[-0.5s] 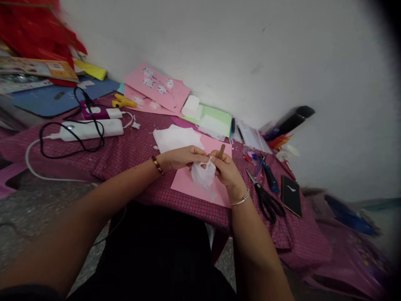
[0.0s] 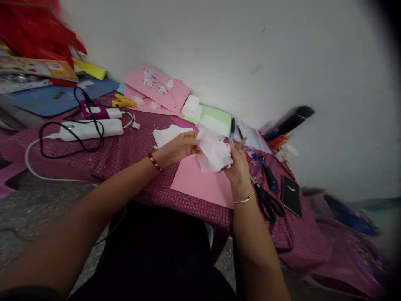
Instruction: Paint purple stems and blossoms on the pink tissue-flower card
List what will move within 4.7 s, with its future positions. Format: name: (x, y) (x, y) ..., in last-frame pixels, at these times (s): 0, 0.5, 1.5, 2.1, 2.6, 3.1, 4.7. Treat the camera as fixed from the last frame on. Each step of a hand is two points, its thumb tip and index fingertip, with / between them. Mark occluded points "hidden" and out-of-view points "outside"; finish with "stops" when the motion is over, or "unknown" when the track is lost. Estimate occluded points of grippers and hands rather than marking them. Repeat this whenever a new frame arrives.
thin white tissue sheet: (212, 151) (202, 144) (191, 136) (184, 126) (185, 125) (186, 124) (213, 173)
thin white tissue sheet: hidden hidden (223, 150) (223, 149) (224, 149) (214, 144) (214, 144)
slim brown craft tool: (241, 145) (242, 145) (251, 148) (254, 149) (258, 147) (244, 145) (232, 162)
left hand: (202, 144)/(203, 140) (197, 137)/(196, 136) (181, 125)/(180, 124) (172, 118)/(169, 117) unknown
right hand: (230, 143)/(230, 150) (231, 142)/(232, 150) (240, 144)/(241, 150) (243, 144)/(243, 150) (246, 142)/(246, 149) (237, 146)/(240, 142) (224, 169)/(227, 171)

